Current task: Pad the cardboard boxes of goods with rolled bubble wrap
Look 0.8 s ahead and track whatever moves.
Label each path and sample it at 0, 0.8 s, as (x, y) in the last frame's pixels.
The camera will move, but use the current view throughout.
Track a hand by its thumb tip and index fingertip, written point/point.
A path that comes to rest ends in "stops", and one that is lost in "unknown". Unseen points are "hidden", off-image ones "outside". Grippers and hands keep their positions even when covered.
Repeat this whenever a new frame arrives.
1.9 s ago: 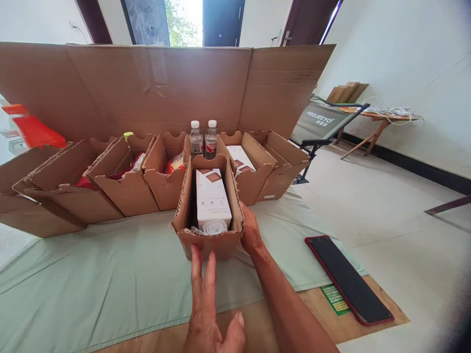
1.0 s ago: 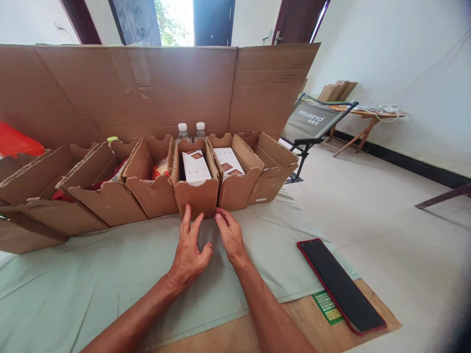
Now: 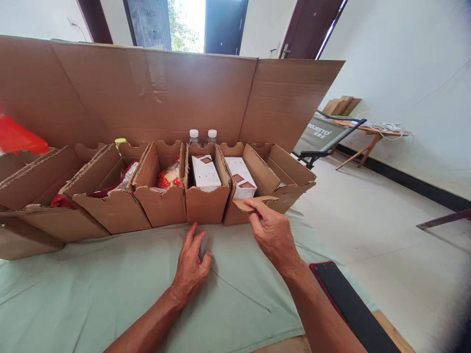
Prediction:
cardboard box with white carton: (247, 184) (236, 185)
left hand: (205, 253)/(207, 232) (190, 283)/(200, 257)
right hand: (253, 214)/(241, 203) (164, 198)/(158, 187)

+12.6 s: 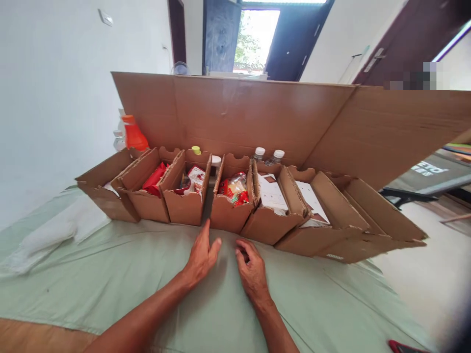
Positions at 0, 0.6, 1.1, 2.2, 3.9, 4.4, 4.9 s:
cardboard box with dark red pouch: (188, 187) (188, 187) (180, 206) (247, 271) (252, 243) stops
long bubble wrap strip: hidden (37, 229) (37, 229) hidden (127, 324) outside (256, 351)
left hand: (216, 241)/(212, 222) (191, 322)/(202, 314) (146, 309)/(155, 295) (186, 285)/(183, 261) (95, 306)/(112, 308) outside/(191, 303) (136, 320)/(133, 326)
right hand: (237, 248)/(233, 242) (194, 201)/(194, 183) (199, 227)/(193, 230) (268, 326)/(270, 310) (198, 351)/(202, 296) outside unknown

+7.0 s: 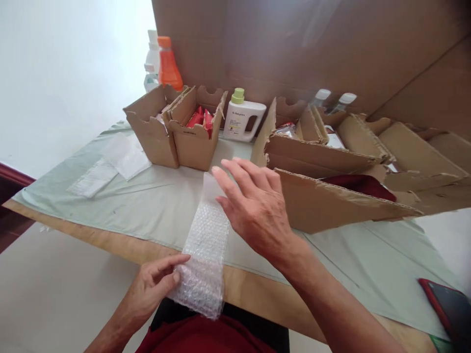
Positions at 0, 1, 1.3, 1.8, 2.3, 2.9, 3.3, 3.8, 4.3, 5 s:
long bubble wrap strip: (205, 247) (212, 221) (208, 221) (206, 224) (206, 230) (206, 236) (204, 242) (210, 239) (230, 264) (233, 272)
left hand: (175, 273)/(187, 259) (186, 244)/(184, 250) (182, 259)/(191, 245) (189, 245)/(194, 234) (189, 252)/(200, 242) (190, 247)/(198, 231) (189, 250)/(197, 234) (198, 259)/(196, 241) (239, 280)/(237, 252) (245, 287)/(247, 260)
right hand: (230, 197)/(215, 180) (221, 272)/(215, 258) (223, 263)/(209, 258) (224, 263)/(213, 253) (224, 263)/(219, 247) (218, 262)/(214, 245) (216, 259)/(212, 241) (220, 251)/(218, 236) (250, 278)/(246, 264) (255, 301)/(265, 256)

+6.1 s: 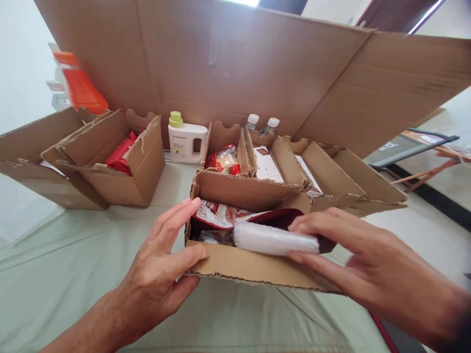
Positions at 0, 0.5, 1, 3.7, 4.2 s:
cardboard box with dark red pouch: (254, 233) (253, 233) (252, 233) (163, 267) (180, 260)
long bubble wrap strip: (274, 239) (245, 236) (232, 239) hidden (139, 275)
left hand: (180, 258)/(204, 260) (182, 258)/(202, 261) (183, 256)/(202, 262) (75, 241)/(108, 213) (103, 323)/(115, 264)
right hand: (297, 247)/(296, 239) (278, 232)/(267, 234) (258, 241)/(253, 242) unknown

